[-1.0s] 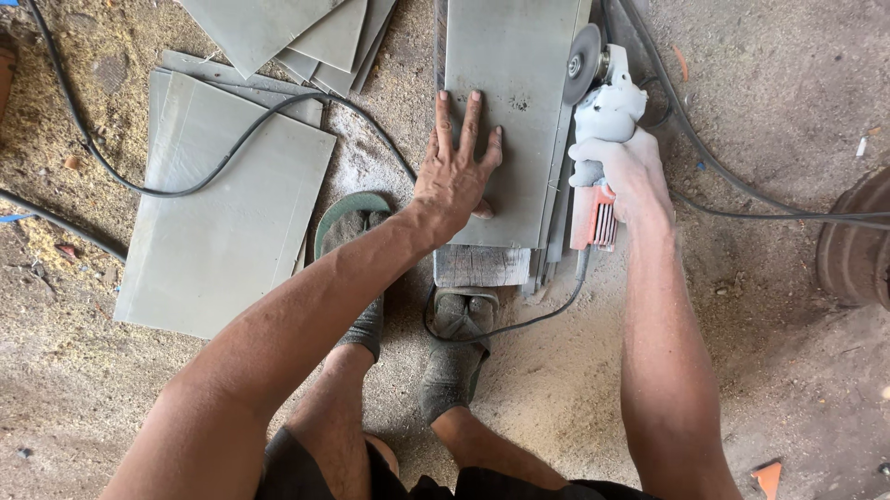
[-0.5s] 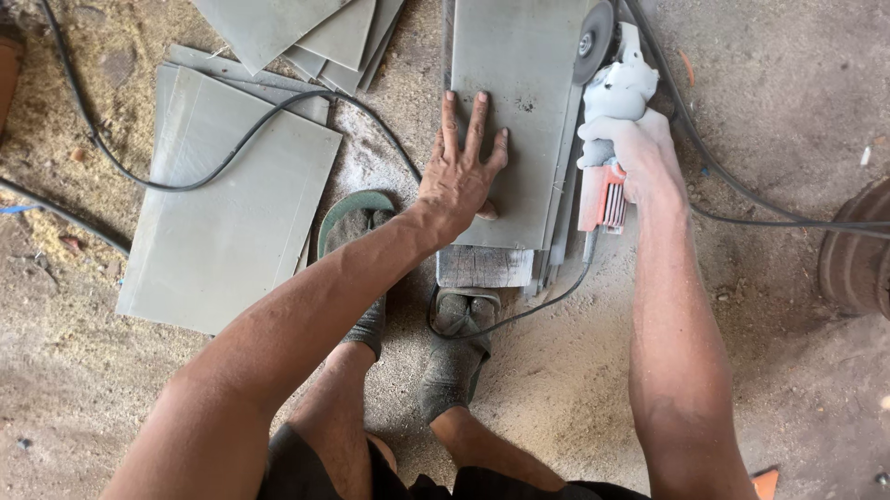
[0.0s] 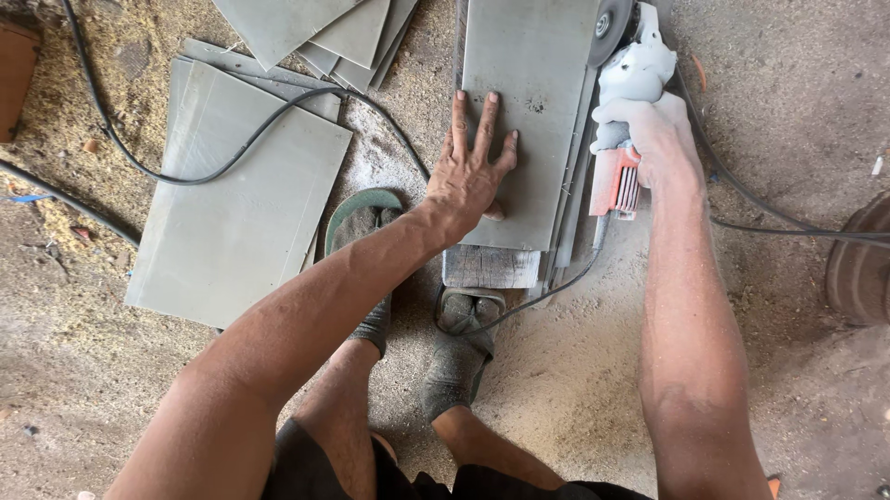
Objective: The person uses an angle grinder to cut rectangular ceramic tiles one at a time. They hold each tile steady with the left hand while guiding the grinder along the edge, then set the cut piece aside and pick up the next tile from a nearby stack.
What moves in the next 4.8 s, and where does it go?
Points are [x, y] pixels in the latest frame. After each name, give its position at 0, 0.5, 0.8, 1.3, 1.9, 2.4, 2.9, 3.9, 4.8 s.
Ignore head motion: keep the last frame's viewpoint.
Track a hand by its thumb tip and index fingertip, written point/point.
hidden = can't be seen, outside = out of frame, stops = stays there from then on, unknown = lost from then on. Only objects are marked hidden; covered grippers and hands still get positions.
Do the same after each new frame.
angle grinder: [627, 97] [628, 143] [589, 196] [579, 240] [553, 282] [555, 279] [545, 280] [583, 336] [577, 330]
gray rectangular tile: [521, 114] [524, 111] [521, 112] [384, 32] outside outside outside hidden hidden
gray rectangular tile: [238, 197] [238, 197] [238, 197] [238, 197] [238, 197] [251, 201] [186, 282] [529, 147] [527, 159]
left hand: [498, 216]/[515, 135] [469, 188]/[443, 116] [466, 166]/[450, 133] outside [186, 121]/[131, 91] [233, 202]/[177, 202] [122, 277]/[149, 247] [487, 191]/[478, 92] [497, 195]/[485, 98]
right hand: [604, 111]/[607, 105] [614, 155]/[611, 138] [574, 206]/[575, 181] [566, 256]/[563, 238] [541, 291]/[538, 270] [545, 290]/[538, 273] [539, 292]/[531, 280] [561, 350]/[573, 329] [554, 345]/[571, 320]

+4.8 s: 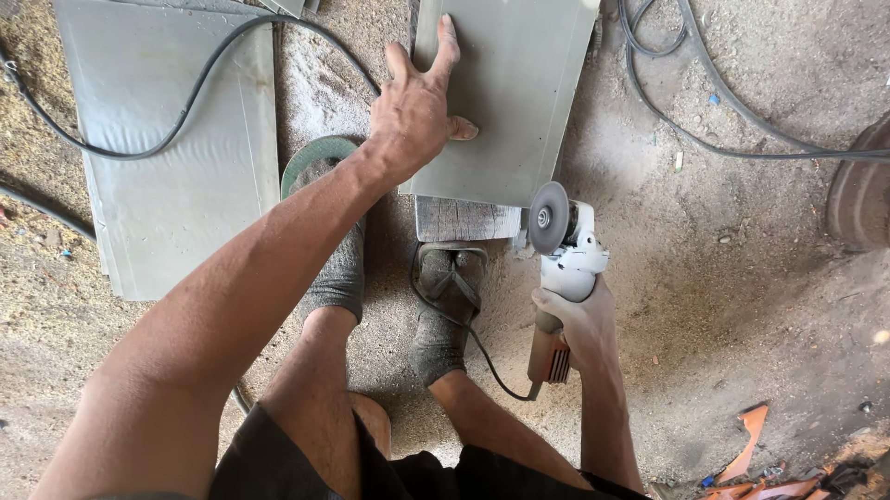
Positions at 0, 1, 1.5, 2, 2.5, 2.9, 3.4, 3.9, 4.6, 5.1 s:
angle grinder: [566, 278] [569, 260] [575, 247] [580, 223] [584, 202] [590, 184] [595, 158] [601, 132] [611, 99] [620, 67]
gray rectangular tile: [501, 86] [501, 88] [500, 86] [500, 84] [501, 82] [501, 80] [501, 74] [505, 66] [506, 61] [504, 58]
right hand: [541, 295]/[559, 267] [542, 277]/[554, 256] [548, 261]/[560, 239] [552, 240]/[563, 222] [556, 220]/[565, 203] [560, 203]/[566, 191] [566, 180]/[572, 164] [573, 154]/[580, 135] [581, 122]/[586, 104] [589, 90]/[593, 77]

